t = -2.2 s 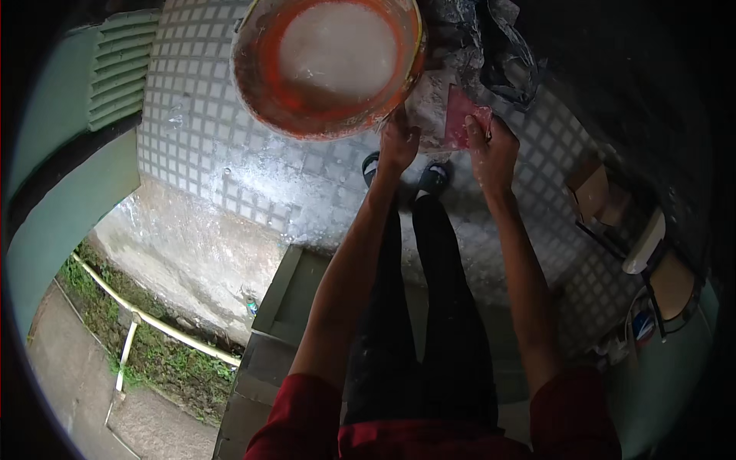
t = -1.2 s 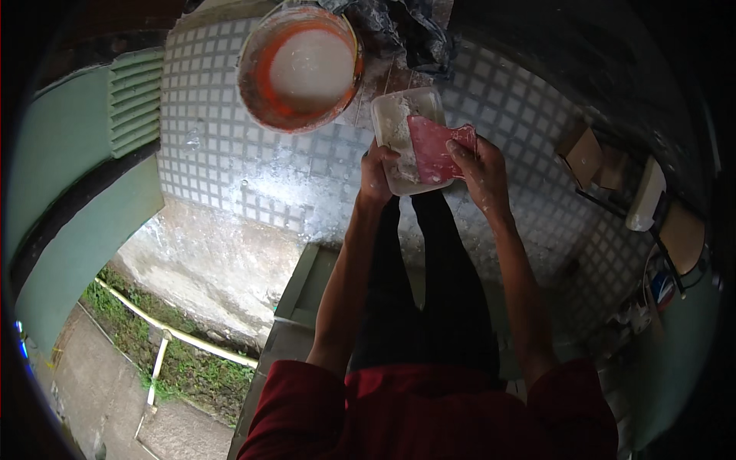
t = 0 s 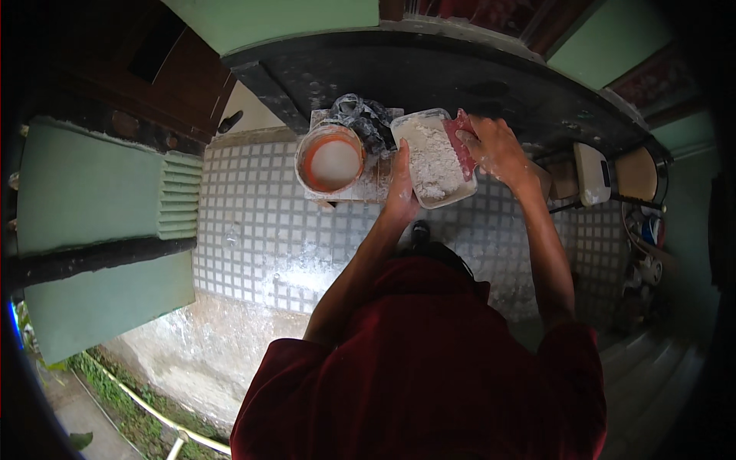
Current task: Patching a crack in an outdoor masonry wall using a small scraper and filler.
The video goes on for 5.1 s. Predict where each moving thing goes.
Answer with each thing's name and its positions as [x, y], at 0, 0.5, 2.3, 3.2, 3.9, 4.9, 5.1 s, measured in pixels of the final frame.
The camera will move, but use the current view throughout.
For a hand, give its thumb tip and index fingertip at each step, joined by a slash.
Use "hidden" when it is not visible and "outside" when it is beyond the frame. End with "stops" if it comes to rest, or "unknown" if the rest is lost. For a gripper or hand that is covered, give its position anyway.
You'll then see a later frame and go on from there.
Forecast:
clear plastic filler tub: [434, 159] [469, 180] [580, 245] [577, 254] [573, 261] stops
red plastic scraper: [461, 144] [487, 170] [587, 245] [605, 259] [593, 262] [598, 269] [588, 266]
left hand: [401, 142]/[432, 137] [439, 147]/[472, 154] [578, 213]/[589, 226] [577, 225]/[583, 240] [575, 230]/[580, 243] stops
right hand: [465, 132]/[470, 130] [497, 170]/[498, 161] [593, 247]/[595, 245] [610, 261]/[614, 258] [597, 263]/[599, 258] [603, 268]/[606, 264] [591, 266]/[593, 263]

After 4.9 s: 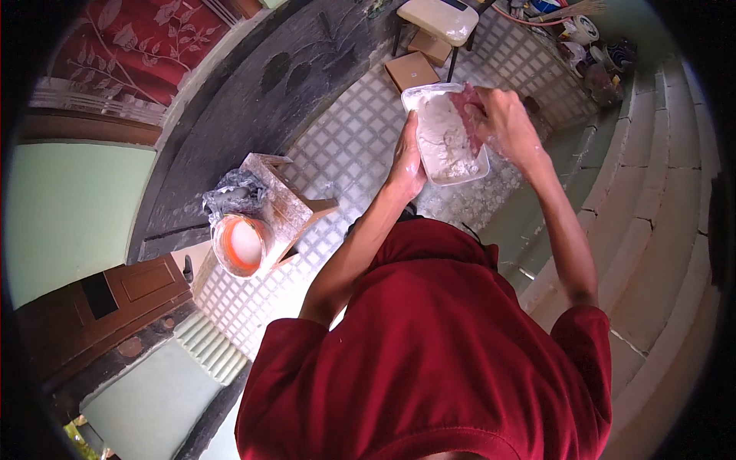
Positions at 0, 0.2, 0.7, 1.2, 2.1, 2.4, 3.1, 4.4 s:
clear plastic filler tub: [446, 135] [444, 137] [445, 133] [447, 130] [451, 128] [447, 128] [433, 126] [342, 146]
red plastic scraper: [469, 116] [455, 125] [445, 125] [479, 107] [477, 113] [472, 118] [438, 119] [360, 125]
left hand: [411, 112]/[441, 111] [409, 114]/[440, 112] [409, 109]/[442, 107] [410, 108]/[442, 108] [419, 105]/[445, 107] [414, 105]/[439, 107] [398, 105]/[428, 105] [302, 141]/[327, 125]
right hand: [473, 108]/[474, 99] [458, 122]/[459, 115] [452, 118]/[455, 110] [483, 104]/[484, 94] [479, 105]/[482, 100] [475, 115]/[479, 113] [448, 114]/[452, 110] [359, 115]/[355, 105]

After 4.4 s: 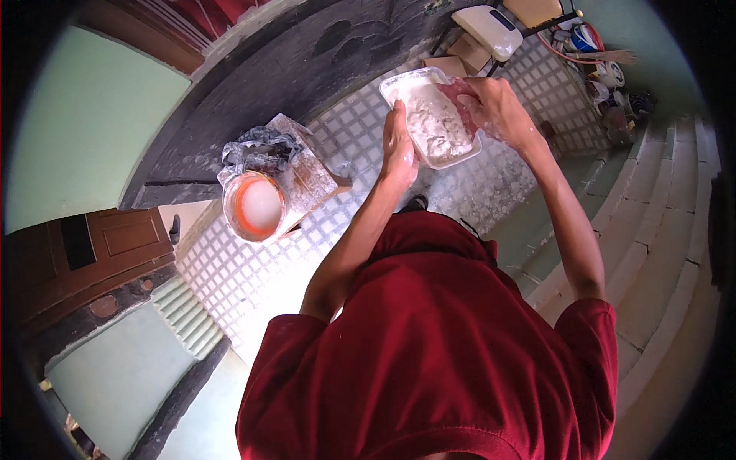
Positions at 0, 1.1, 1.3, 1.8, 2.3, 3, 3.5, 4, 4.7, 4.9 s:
clear plastic filler tub: [431, 118] [425, 126] [432, 120] [439, 93] [444, 80] [427, 92] [430, 104] [453, 122] stops
red plastic scraper: [462, 105] [438, 116] [443, 101] [468, 54] [480, 46] [464, 92] [466, 106] [462, 105] [496, 147] [507, 147]
left hand: [397, 102]/[417, 96] [389, 102]/[414, 103] [394, 95]/[421, 94] [396, 64]/[421, 63] [404, 53]/[422, 55] [391, 73]/[411, 69] [399, 88]/[419, 87] [416, 89]/[441, 93] [423, 86]/[450, 100] [424, 87]/[451, 101]
right hand: [466, 96]/[461, 86] [442, 113]/[442, 103] [449, 102]/[448, 91] [479, 61]/[477, 43] [492, 45]/[490, 30] [468, 92]/[468, 86] [468, 98]/[464, 102] [474, 111]/[475, 98] [524, 153]/[496, 135] [535, 155]/[504, 136]

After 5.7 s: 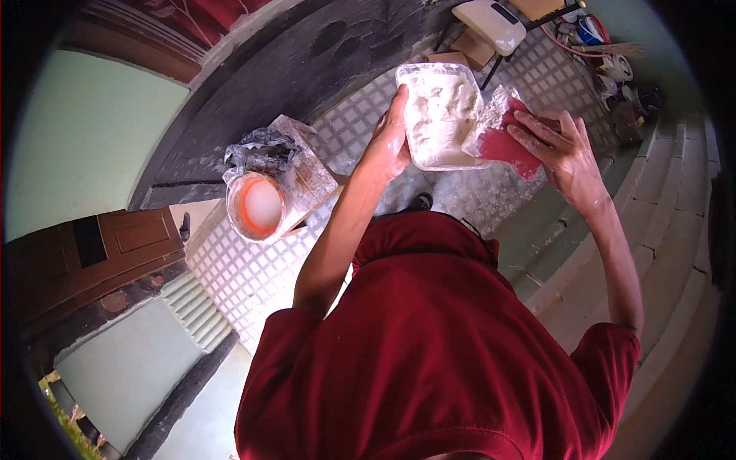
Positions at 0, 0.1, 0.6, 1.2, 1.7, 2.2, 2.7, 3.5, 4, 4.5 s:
clear plastic filler tub: [444, 116] [444, 115] [448, 108] [463, 114] [462, 114] [468, 117] [484, 123] [499, 125] [510, 125] [535, 126]
red plastic scraper: [505, 135] [507, 133] [523, 119] [512, 56] [519, 106] [549, 106] [519, 102] [537, 100] [549, 121] [571, 134]
left hand: [401, 85]/[433, 90] [401, 84]/[433, 89] [404, 75]/[433, 84] [422, 79]/[450, 84] [424, 85]/[451, 89] [433, 86]/[458, 92] [454, 93]/[468, 96] [475, 88]/[491, 98] [491, 88]/[505, 101] [521, 89]/[529, 101]
right hand: [543, 155]/[514, 128] [545, 154]/[517, 126] [556, 142]/[534, 112] [538, 62]/[527, 72] [533, 99]/[527, 110] [564, 99]/[556, 109] [523, 92]/[511, 71] [543, 95]/[536, 80] [559, 129]/[543, 111] [578, 133]/[571, 114]

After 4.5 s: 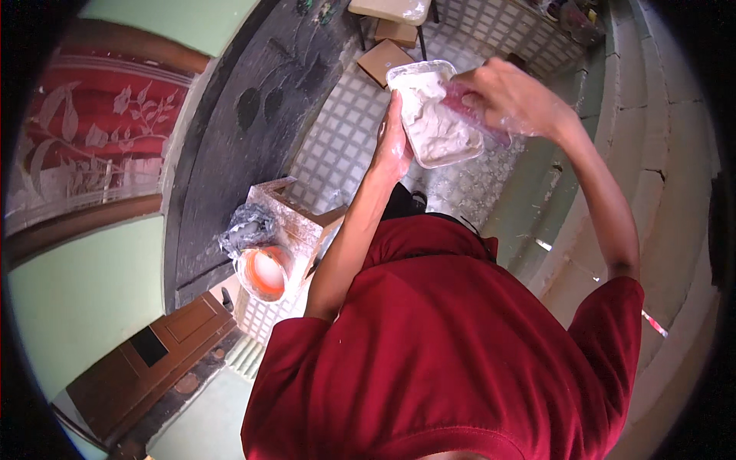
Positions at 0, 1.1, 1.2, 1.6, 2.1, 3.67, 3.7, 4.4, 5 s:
clear plastic filler tub: [436, 115] [522, 68] [525, 69] [541, 78] [581, 99] [624, 122] [623, 120] [617, 137] [615, 148]
red plastic scraper: [470, 108] [553, 54] [544, 51] [557, 70] [599, 95] [639, 128] [637, 127] [636, 126] [638, 154]
left hand: [392, 90]/[421, 87] [506, 30]/[518, 53] [514, 31]/[526, 56] [539, 41]/[549, 70] [583, 66]/[587, 92] [636, 101]/[630, 130] [638, 101]/[631, 130] [632, 119]/[627, 144] [629, 127]/[624, 153]
right hand: [479, 103]/[460, 83] [561, 49]/[560, 42] [552, 50]/[552, 44] [568, 75]/[562, 64] [603, 97]/[601, 97] [647, 130]/[645, 139] [645, 129]/[642, 138] [639, 127]/[636, 139] [638, 151]/[636, 161]

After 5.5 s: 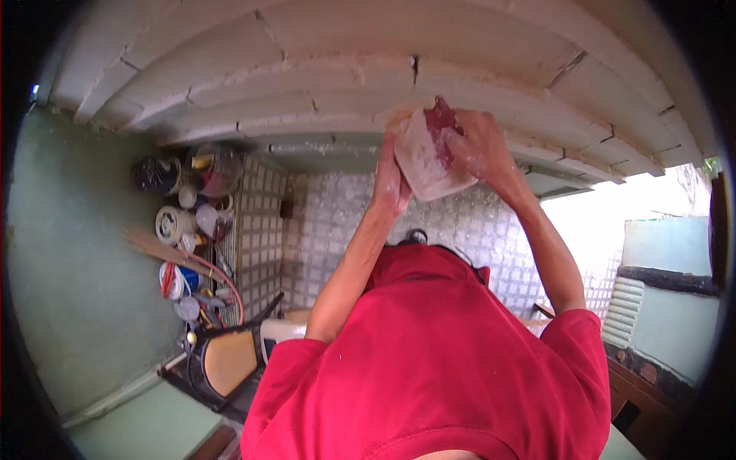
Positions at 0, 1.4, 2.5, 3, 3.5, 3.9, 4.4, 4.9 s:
clear plastic filler tub: [431, 152] [382, 155] [391, 152] [372, 139] [314, 135] [315, 142] [324, 131] [333, 120]
red plastic scraper: [443, 130] [363, 138] [402, 120] [407, 101] [324, 113] [310, 122] [328, 114] [338, 90]
left hand: [386, 133]/[414, 126] [335, 136]/[369, 126] [345, 141]/[373, 130] [325, 129]/[352, 119] [280, 126]/[307, 121] [279, 123]/[315, 119] [284, 116]/[317, 110] [293, 106]/[324, 100]
right hand: [447, 136]/[448, 129] [367, 146]/[373, 134] [410, 122]/[411, 125] [408, 96]/[407, 102] [323, 119]/[330, 111] [311, 122]/[318, 117] [328, 116]/[337, 111] [336, 100]/[346, 93]

